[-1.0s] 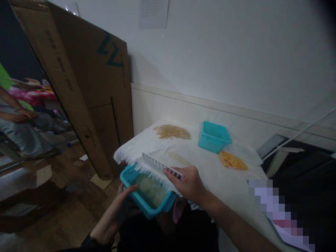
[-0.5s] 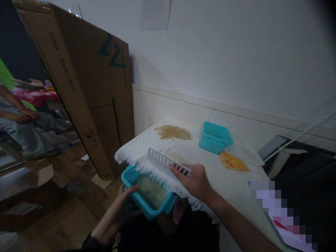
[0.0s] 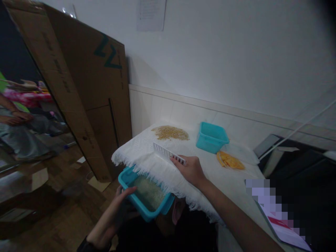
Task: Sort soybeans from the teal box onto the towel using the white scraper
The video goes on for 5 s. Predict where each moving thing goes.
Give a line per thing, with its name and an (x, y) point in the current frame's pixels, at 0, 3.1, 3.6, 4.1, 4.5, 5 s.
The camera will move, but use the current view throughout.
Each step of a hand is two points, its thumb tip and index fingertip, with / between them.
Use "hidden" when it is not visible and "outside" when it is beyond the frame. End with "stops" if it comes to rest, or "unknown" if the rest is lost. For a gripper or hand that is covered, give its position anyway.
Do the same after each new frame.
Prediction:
teal box containing rice: (146, 192) (148, 196) (150, 197) (151, 198) (153, 198) (156, 200)
white slotted scraper: (169, 156) (203, 165) (200, 164) (183, 155) (175, 155) (178, 158)
right hand: (172, 157)/(172, 165) (206, 167)/(215, 179) (203, 167)/(211, 176) (186, 157)/(194, 166) (179, 157)/(187, 169) (181, 161)/(183, 171)

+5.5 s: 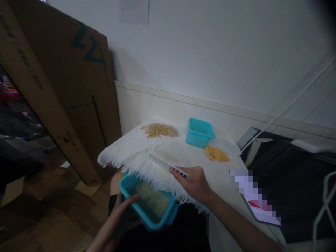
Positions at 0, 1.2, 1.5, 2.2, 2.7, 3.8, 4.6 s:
teal box containing rice: (148, 200) (149, 199) (148, 199) (147, 199) (146, 199) (144, 198) (141, 197)
white slotted scraper: (169, 167) (178, 194) (177, 173) (187, 165) (182, 162) (165, 147) (161, 151)
right hand: (173, 170)/(169, 170) (183, 198)/(174, 197) (183, 177)/(178, 178) (191, 170)/(189, 172) (185, 165)/(187, 175) (167, 149)/(175, 160) (163, 153)/(169, 163)

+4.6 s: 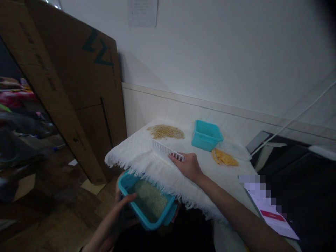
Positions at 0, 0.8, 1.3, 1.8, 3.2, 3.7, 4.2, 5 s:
teal box containing rice: (146, 199) (145, 196) (145, 196) (145, 197) (143, 195) (141, 194) (138, 192) (149, 201)
white slotted scraper: (167, 153) (160, 166) (155, 157) (170, 161) (165, 182) (156, 163) (154, 171) (211, 167)
right hand: (169, 155)/(175, 165) (165, 168)/(162, 170) (158, 160)/(157, 161) (173, 164)/(174, 173) (171, 189)/(165, 187) (160, 167)/(156, 166) (159, 174)/(154, 175) (213, 169)/(214, 175)

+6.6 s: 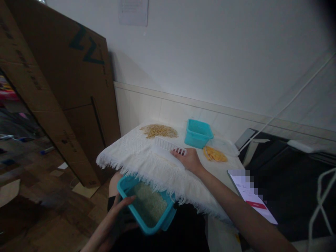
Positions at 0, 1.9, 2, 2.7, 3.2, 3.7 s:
white slotted scraper: (169, 149) (187, 161) (193, 169) (182, 188) (174, 178) (172, 168)
left hand: (134, 181)/(129, 171) (135, 172)/(135, 170) (134, 172)/(137, 171) (139, 193)/(131, 184) (137, 193)/(129, 185) (134, 191)/(129, 184)
right hand: (171, 151)/(181, 160) (189, 164)/(193, 175) (196, 173)/(196, 181) (187, 193)/(182, 192) (181, 183)/(176, 184) (177, 173)/(174, 173)

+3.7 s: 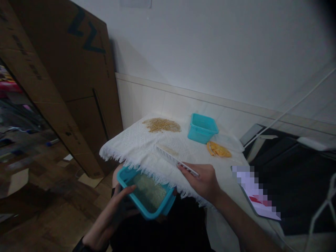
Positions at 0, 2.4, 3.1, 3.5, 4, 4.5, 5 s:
white slotted scraper: (176, 162) (198, 154) (187, 150) (177, 145) (167, 138) (171, 148) (180, 154)
right hand: (181, 166)/(177, 167) (201, 156)/(205, 164) (190, 154)/(195, 161) (180, 148)/(187, 156) (169, 141)/(177, 149) (173, 150)/(182, 160) (183, 158)/(187, 169)

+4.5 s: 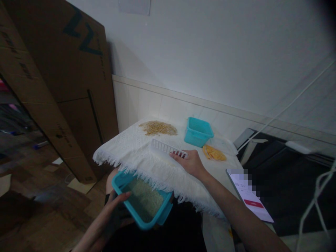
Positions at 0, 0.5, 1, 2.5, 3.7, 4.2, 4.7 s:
teal box containing rice: (142, 198) (144, 200) (149, 202) (145, 198) (143, 197) stops
white slotted scraper: (169, 152) (178, 158) (192, 181) (177, 167) (197, 164) (183, 157) (171, 145)
left hand: (133, 193)/(126, 180) (136, 194)/(128, 182) (140, 195)/(133, 184) (136, 190)/(128, 183) (134, 192)/(126, 181) (134, 178)/(126, 170) (133, 189)/(127, 182)
right hand: (171, 154)/(179, 164) (181, 163)/(184, 173) (197, 186)/(191, 186) (181, 172)/(176, 172) (199, 168)/(200, 174) (186, 160)/(190, 169) (173, 148)/(181, 157)

